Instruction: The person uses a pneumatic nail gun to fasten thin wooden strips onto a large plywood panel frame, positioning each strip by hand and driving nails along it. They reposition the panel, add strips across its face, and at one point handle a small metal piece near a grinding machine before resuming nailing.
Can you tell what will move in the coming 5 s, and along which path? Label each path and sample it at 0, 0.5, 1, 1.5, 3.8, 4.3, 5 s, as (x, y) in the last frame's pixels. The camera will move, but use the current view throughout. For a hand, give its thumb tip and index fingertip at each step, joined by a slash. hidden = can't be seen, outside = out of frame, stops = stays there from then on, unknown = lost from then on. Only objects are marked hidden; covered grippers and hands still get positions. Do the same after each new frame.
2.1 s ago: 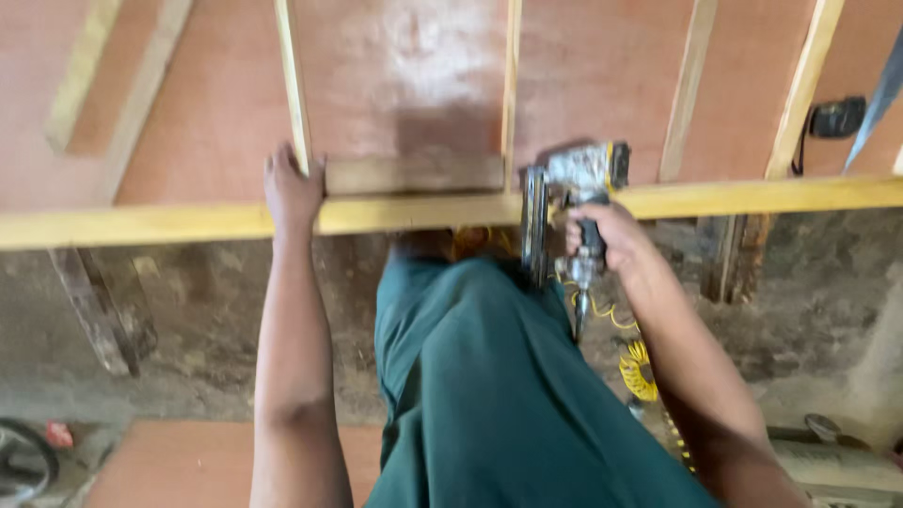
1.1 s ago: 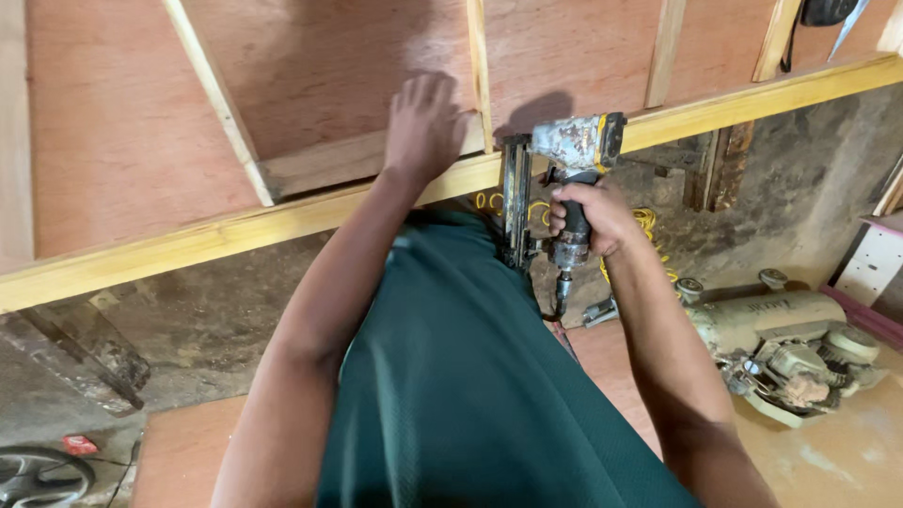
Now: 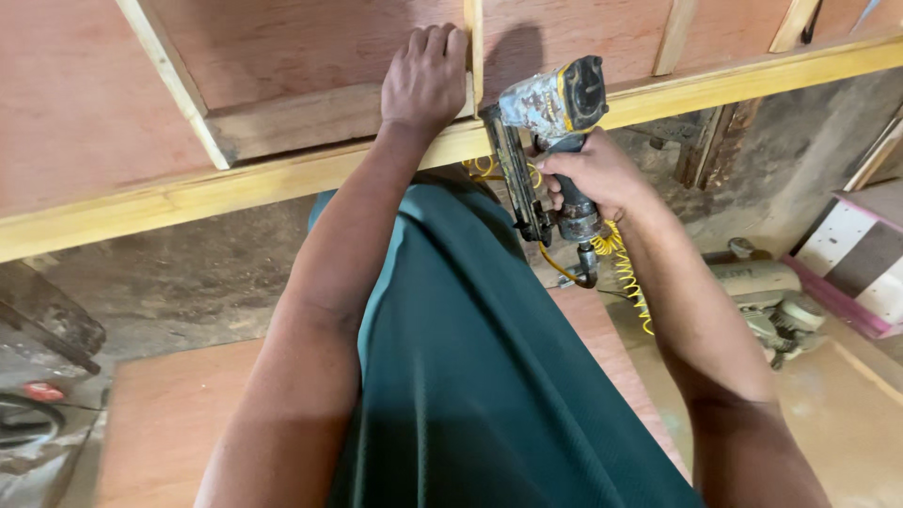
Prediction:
pneumatic nail gun: (556, 138) (557, 116) (558, 125) (567, 125) (243, 165) (253, 165) (425, 184)
left hand: (454, 59)/(454, 42) (486, 65)/(458, 48) (484, 64)/(456, 48) (481, 62)/(456, 46) (230, 99)/(245, 101) unknown
right hand: (542, 166)/(534, 159) (545, 147)/(551, 148) (548, 157)/(548, 157) (559, 156)/(552, 151) (261, 201)/(268, 196) (268, 199)/(273, 191) (418, 211)/(414, 200)

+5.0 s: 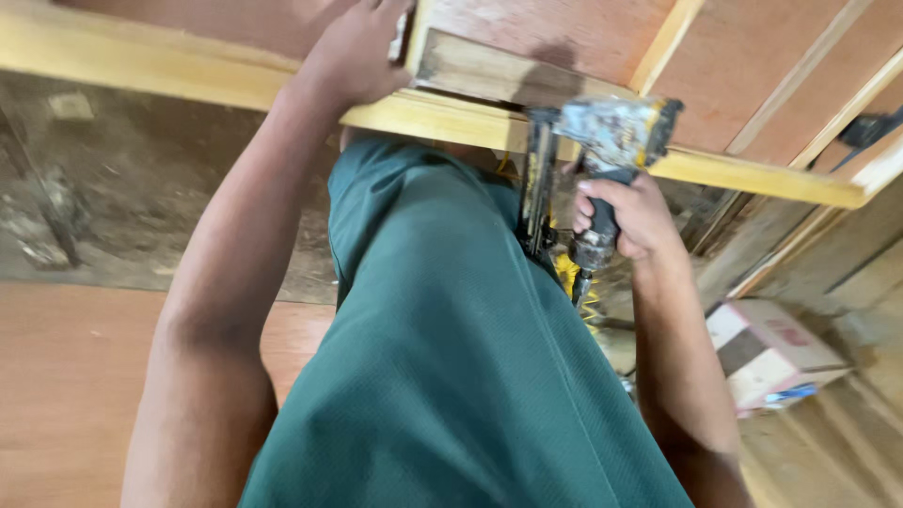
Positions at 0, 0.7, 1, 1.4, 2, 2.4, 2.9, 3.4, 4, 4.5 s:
pneumatic nail gun: (598, 164) (667, 182) (659, 171) (657, 162) (660, 154) (721, 117) outside outside outside (718, 170)
left hand: (407, 66)/(404, 10) (561, 74)/(560, 55) (577, 89)/(578, 60) (575, 88)/(574, 63) (565, 93)/(556, 74) (553, 102)/(540, 89) (556, 56)/(564, 55) (572, 45)/(588, 47) (573, 61)/(581, 51) (559, 108)/(547, 100)
right hand: (584, 184)/(573, 175) (662, 197)/(636, 186) (655, 191)/(632, 184) (654, 182)/(645, 185) (660, 159)/(649, 166) (721, 143)/(684, 137) (451, 24)/(489, 32) (425, 28)/(456, 25) (444, 21)/(476, 34) (703, 196)/(678, 177)

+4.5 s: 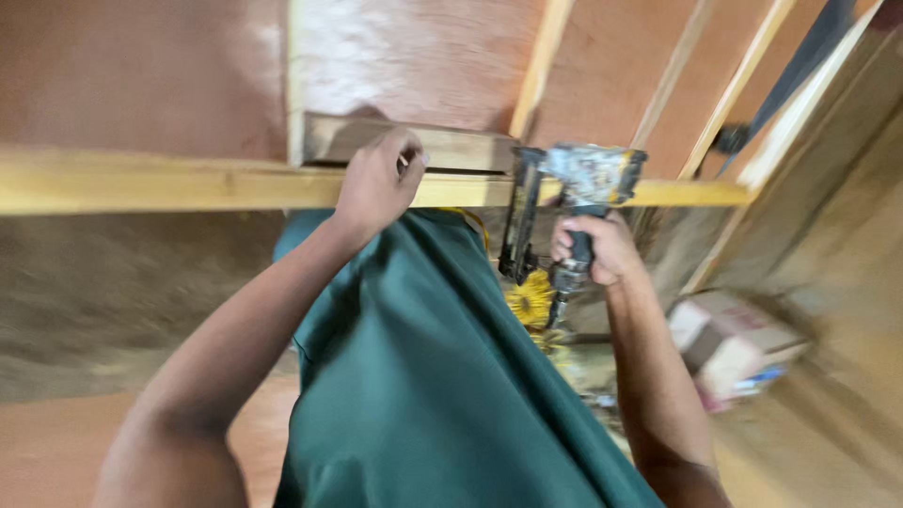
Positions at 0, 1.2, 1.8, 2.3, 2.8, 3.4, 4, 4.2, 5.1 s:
pneumatic nail gun: (578, 198) (563, 182) (553, 191) (550, 190) (554, 188) (558, 194) (560, 194) (564, 203) (473, 196)
left hand: (425, 163)/(416, 157) (463, 123)/(450, 122) (464, 122)/(447, 124) (466, 123)/(453, 117) (469, 126)/(459, 119) (470, 126)/(460, 119) (470, 123)/(456, 122) (474, 123)/(460, 120) (345, 181)/(361, 147)
right hand: (570, 222)/(550, 207) (565, 202)/(540, 198) (558, 212)/(530, 205) (556, 210)/(530, 208) (562, 208)/(537, 205) (565, 216)/(537, 212) (564, 216)/(540, 213) (565, 230)/(542, 219) (462, 236)/(486, 218)

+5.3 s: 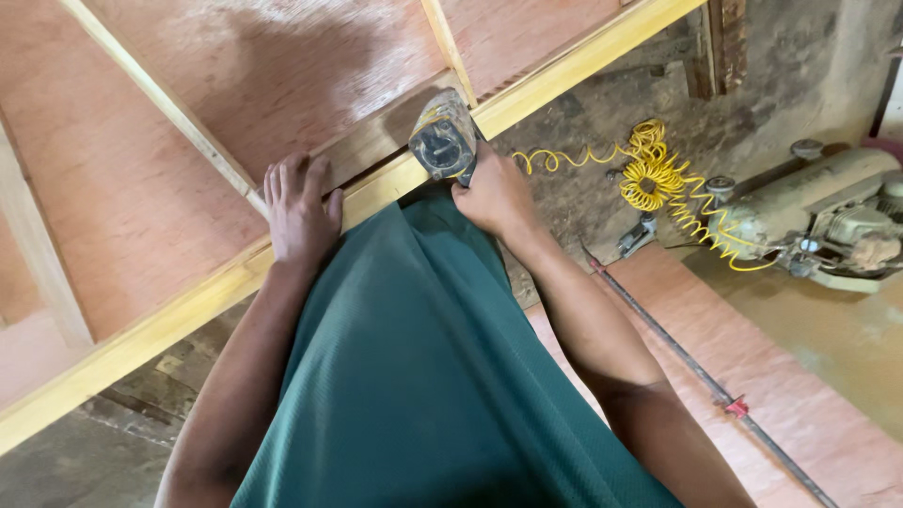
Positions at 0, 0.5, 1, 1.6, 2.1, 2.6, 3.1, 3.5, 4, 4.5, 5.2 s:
pneumatic nail gun: (446, 138) (444, 148) (387, 155) (350, 181) (359, 187) (442, 177) (454, 175) (405, 176) (351, 182) (344, 180) (354, 181)
left hand: (338, 194)/(324, 159) (329, 185)/(325, 159) (248, 196)/(231, 179) (308, 192)/(286, 199) (297, 197)/(271, 188) (306, 217)/(265, 177) (313, 223)/(275, 186) (294, 198)/(247, 172) (294, 171)/(255, 147) (303, 164)/(261, 139) (297, 165)/(262, 136)
right hand: (457, 180)/(475, 153) (457, 192)/(479, 166) (409, 204)/(409, 193) (355, 220)/(347, 207) (366, 222)/(356, 206) (432, 222)/(422, 192) (446, 219)/(435, 197) (407, 216)/(394, 193) (362, 223)/(358, 209) (355, 221)/(349, 209) (360, 218)/(362, 212)

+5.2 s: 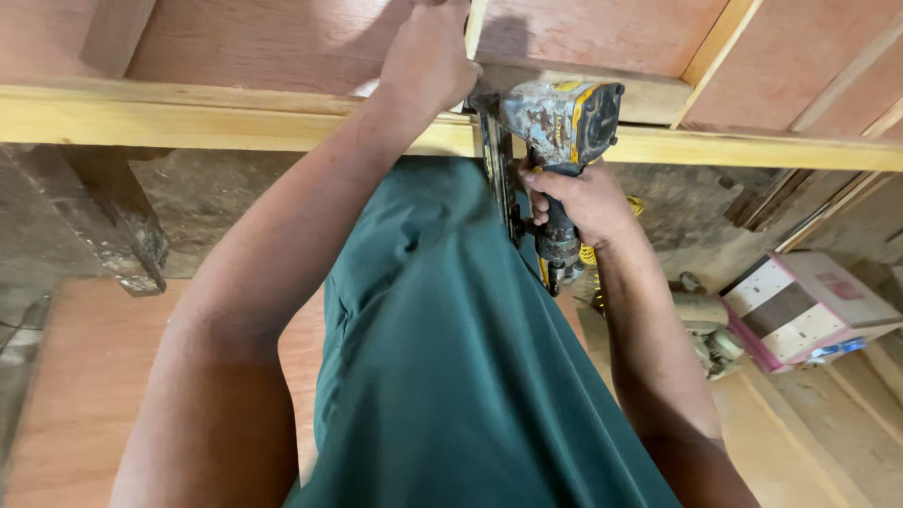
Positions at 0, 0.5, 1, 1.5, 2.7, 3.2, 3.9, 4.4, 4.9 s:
pneumatic nail gun: (550, 141) (545, 143) (552, 137) (548, 130) (547, 134) (548, 140) (589, 89) outside outside
left hand: (474, 69)/(464, 11) (471, 71)/(461, 14) (465, 61)/(444, 25) (498, 174)/(469, 169) (495, 171)/(473, 167) (495, 178)/(472, 175) (564, 154)/(540, 143) outside outside
right hand: (530, 178)/(527, 171) (523, 181)/(519, 169) (529, 180)/(522, 163) (525, 170)/(519, 152) (521, 172)/(514, 154) (523, 178)/(516, 168) (558, 140)/(548, 120) (398, 32)/(465, 33) outside

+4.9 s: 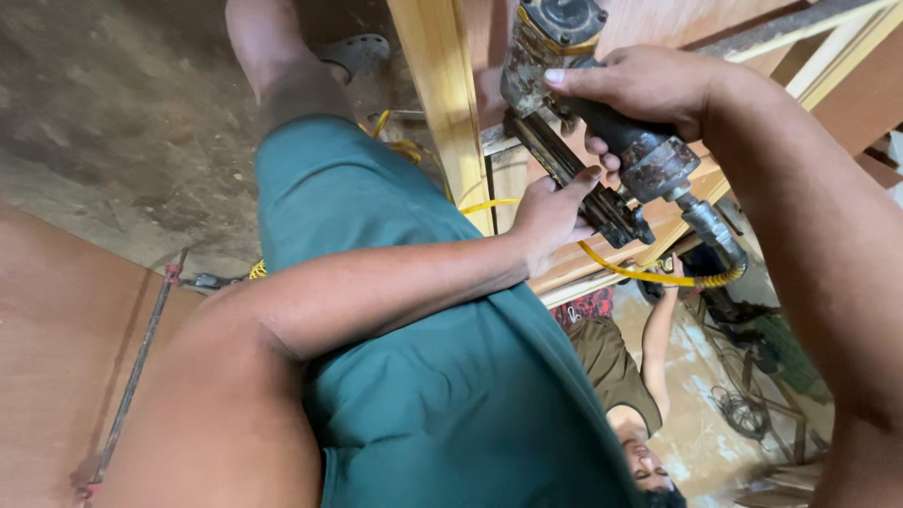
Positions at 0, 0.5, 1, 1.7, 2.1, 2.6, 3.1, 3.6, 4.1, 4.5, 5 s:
pneumatic nail gun: (576, 96) (562, 95) (597, 142) (390, 331) (349, 302) (327, 311) (363, 370) (384, 393) (431, 372) (456, 339) (479, 348)
left hand: (594, 172)/(604, 178) (586, 172)/(594, 175) (549, 213)/(554, 200) (495, 66)/(489, 14) (478, 49)/(459, 11) (494, 29)/outside (385, 325)/(409, 314) (391, 374)/(408, 382) (426, 358)/(436, 360) (481, 354)/(485, 339) (489, 318)/(487, 317)
right hand: (552, 82)/(578, 132) (540, 85)/(565, 133) (578, 168)/(573, 174) (360, 322)/(380, 315) (321, 293)/(317, 294) (302, 303)/(301, 304) (353, 375)/(368, 359) (363, 388)/(377, 370) (418, 372)/(432, 353) (446, 349)/(441, 341) (472, 357)/(484, 339)

